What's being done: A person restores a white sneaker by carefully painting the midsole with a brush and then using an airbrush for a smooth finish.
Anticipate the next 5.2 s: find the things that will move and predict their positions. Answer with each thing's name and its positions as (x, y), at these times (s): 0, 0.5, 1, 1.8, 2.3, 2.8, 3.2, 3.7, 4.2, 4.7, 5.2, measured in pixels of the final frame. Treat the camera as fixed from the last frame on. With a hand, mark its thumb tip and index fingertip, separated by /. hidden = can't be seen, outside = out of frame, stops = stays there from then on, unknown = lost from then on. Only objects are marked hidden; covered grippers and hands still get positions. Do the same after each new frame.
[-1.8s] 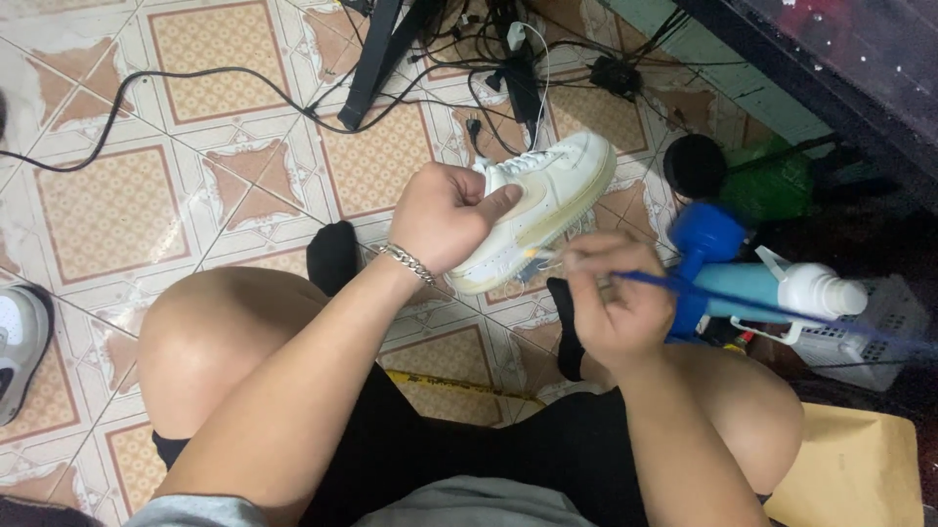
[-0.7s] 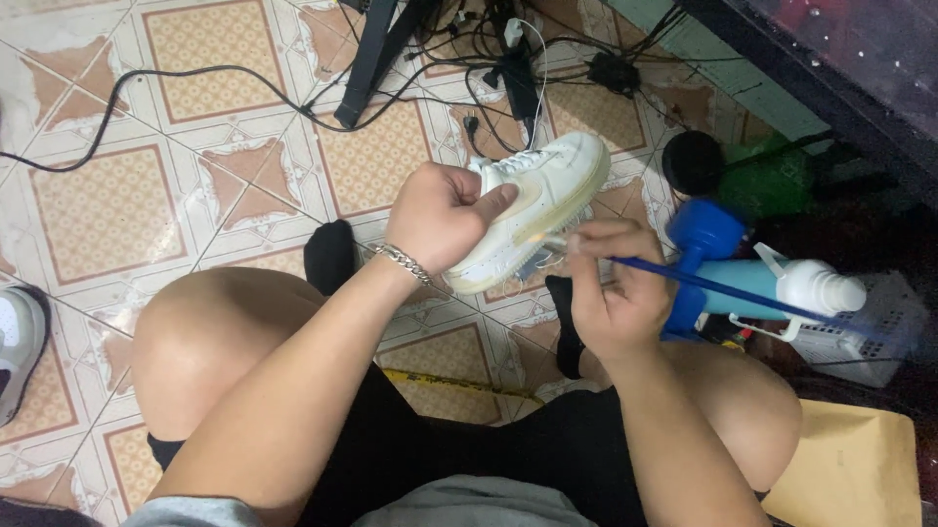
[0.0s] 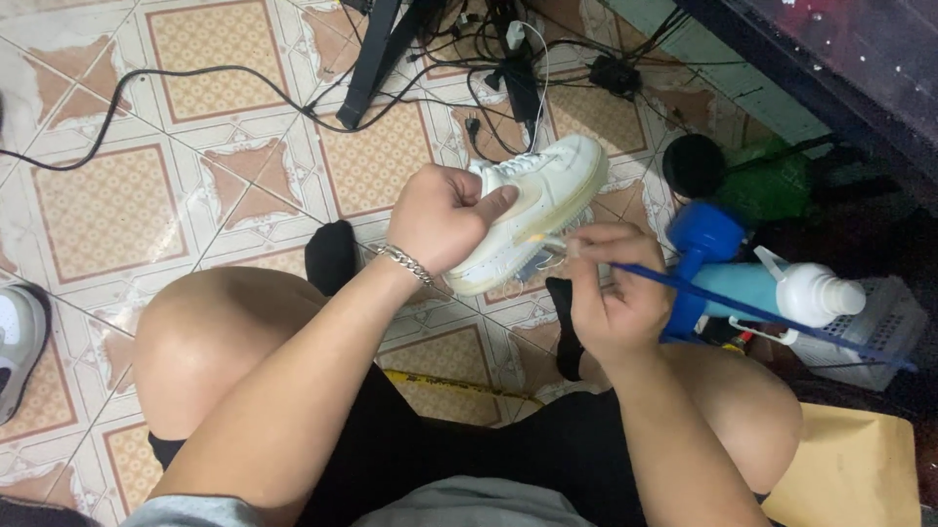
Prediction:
white sneaker with yellowed midsole: (531, 211) (533, 212) (531, 212) (531, 214) (532, 215) (528, 215) (529, 215) (526, 212) (528, 212) (516, 203) (523, 190)
long blue paintbrush: (718, 299) (715, 296) (721, 298) (713, 301) (715, 305) (723, 296) (726, 298) (730, 293) (712, 282) (736, 280) outside
left hand: (506, 194)/(478, 229) (506, 195)/(477, 231) (507, 196)/(474, 232) (506, 196)/(474, 232) (505, 195)/(475, 231) (503, 194)/(472, 231) (502, 195)/(471, 231) (502, 195)/(469, 230) (502, 196)/(472, 229) (506, 182)/(470, 220) (508, 182)/(469, 211)
right hand: (565, 243)/(575, 264) (555, 251)/(570, 268) (563, 245)/(571, 265) (566, 239)/(568, 259) (552, 256)/(565, 275) (577, 233)/(584, 253) (567, 245)/(575, 264) (574, 242)/(583, 261) (566, 245)/(574, 261) (659, 228)/(673, 248) outside

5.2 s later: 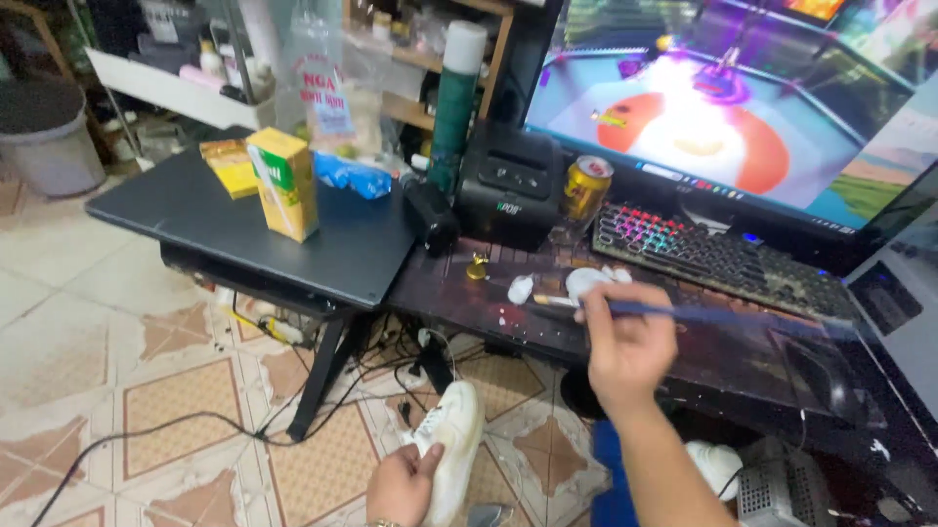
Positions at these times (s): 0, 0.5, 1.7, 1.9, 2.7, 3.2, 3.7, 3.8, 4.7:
white sneaker with yellowed midsole: (451, 446) (462, 450) (474, 462) (469, 450) (453, 433) stops
long blue paintbrush: (689, 313) (633, 246) (706, 282) (665, 397) (564, 514) stops
left hand: (438, 444)/(413, 477) (433, 451)/(412, 483) (454, 447)/(430, 487) (449, 440)/(428, 478) (432, 429)/(414, 466) stops
right hand: (591, 297)/(610, 295) (555, 266)/(561, 263) (618, 269)/(632, 273) (610, 375)/(637, 388) (488, 482)/(511, 495) (483, 484)/(505, 497) (476, 493)/(502, 503) stops

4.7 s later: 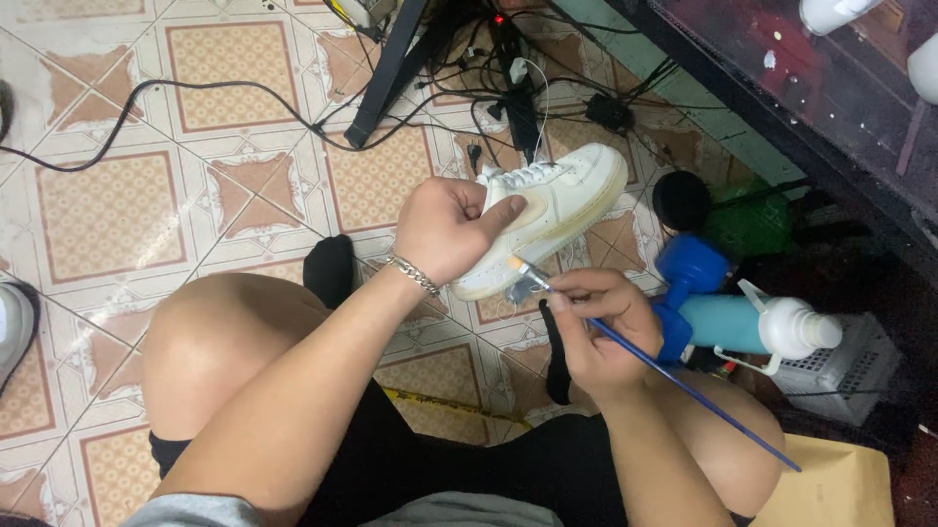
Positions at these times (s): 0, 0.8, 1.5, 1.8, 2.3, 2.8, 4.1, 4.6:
long blue paintbrush: (654, 365) (657, 363) (663, 364) (667, 366) (675, 358) (678, 361) (680, 366) (665, 363)
right hand: (552, 289)/(576, 315) (557, 284)/(579, 311) (567, 275)/(586, 306) (574, 277)/(594, 308) (587, 267)/(603, 297) (586, 268)/(603, 299) (594, 264)/(609, 298) (574, 268)/(591, 302)

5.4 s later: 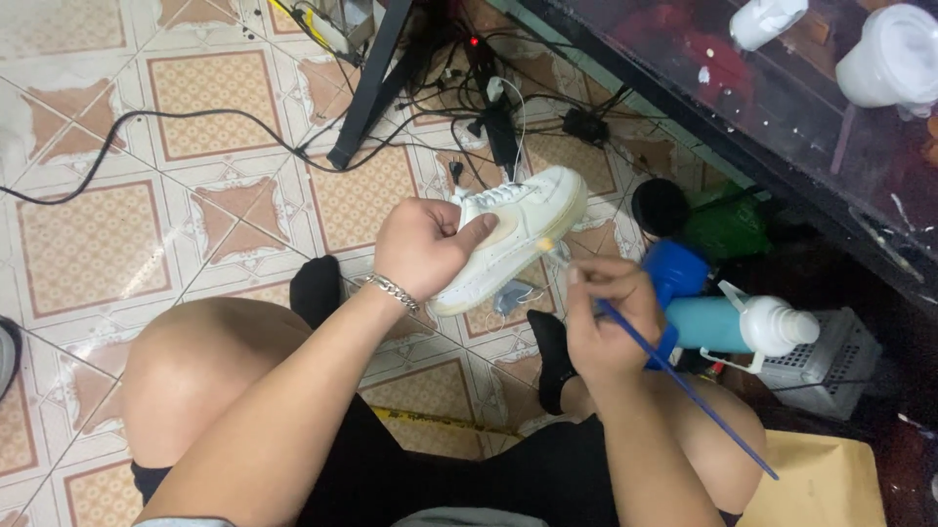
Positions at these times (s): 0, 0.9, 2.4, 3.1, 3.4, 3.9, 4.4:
white sneaker with yellowed midsole: (513, 237) (504, 240) (474, 197) (480, 210) (489, 213) (501, 223) (507, 244)
long blue paintbrush: (658, 359) (624, 350) outside outside outside outside outside
left hand: (486, 218)/(455, 252) (489, 216)/(450, 254) (453, 184)/(438, 223) (474, 222)/(449, 241) (475, 229)/(455, 242) (471, 230)/(452, 229) (498, 220)/(464, 247)
right hand: (569, 269)/(578, 298) (531, 298)/(544, 308) (787, 255)/(858, 276) outside outside outside outside

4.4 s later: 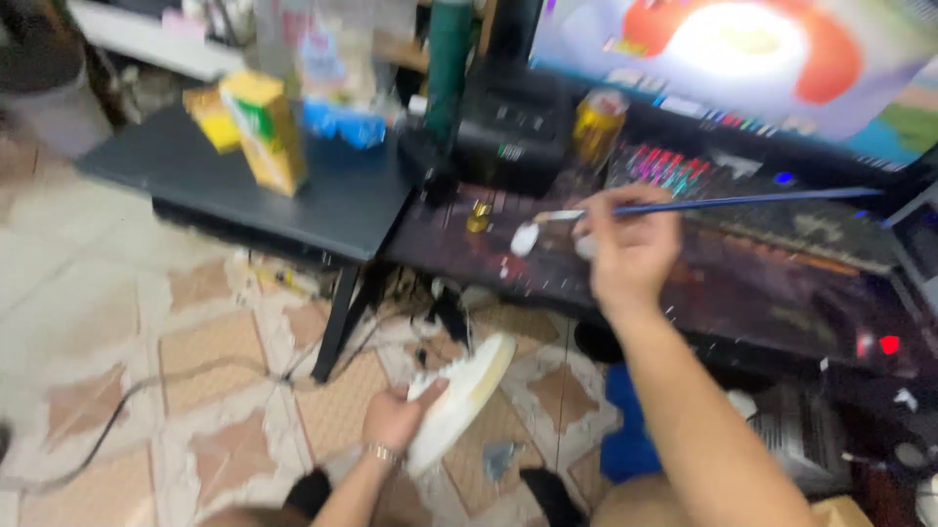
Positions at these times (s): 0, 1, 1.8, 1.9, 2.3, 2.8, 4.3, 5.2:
white sneaker with yellowed midsole: (457, 401) (440, 395) stops
long blue paintbrush: (701, 203) (557, 444) (559, 440) (554, 447) (549, 452) (551, 450) (562, 435) (569, 439)
left hand: (444, 384)/(426, 414) (430, 385)/(408, 414) stops
right hand: (593, 201)/(611, 201) (478, 405)/(495, 425) (481, 404)/(494, 422) (472, 414)/(489, 432) (469, 419)/(485, 434) (471, 413)/(484, 430) (482, 403)/(495, 421) (488, 400)/(498, 416)

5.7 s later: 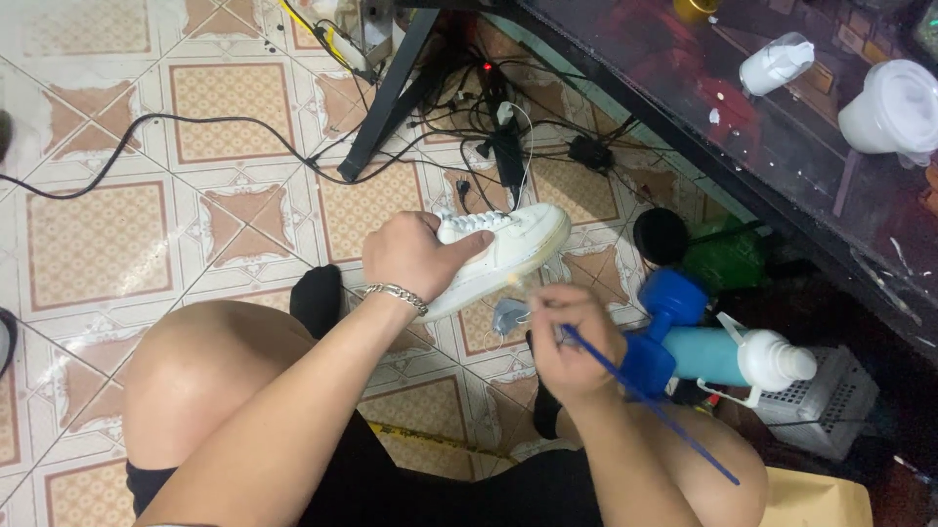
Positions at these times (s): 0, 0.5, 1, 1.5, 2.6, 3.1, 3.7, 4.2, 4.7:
long blue paintbrush: (624, 381) (603, 387) (621, 376) (630, 378) (630, 368) (647, 368) (608, 387) (633, 371) (658, 359)
right hand: (533, 297)/(536, 316) (520, 305)/(524, 323) (538, 295)/(539, 314) (548, 289)/(546, 310) (553, 289)/(550, 307) (562, 283)/(564, 307) (520, 306)/(526, 329) (544, 293)/(544, 315) (575, 276)/(576, 303)

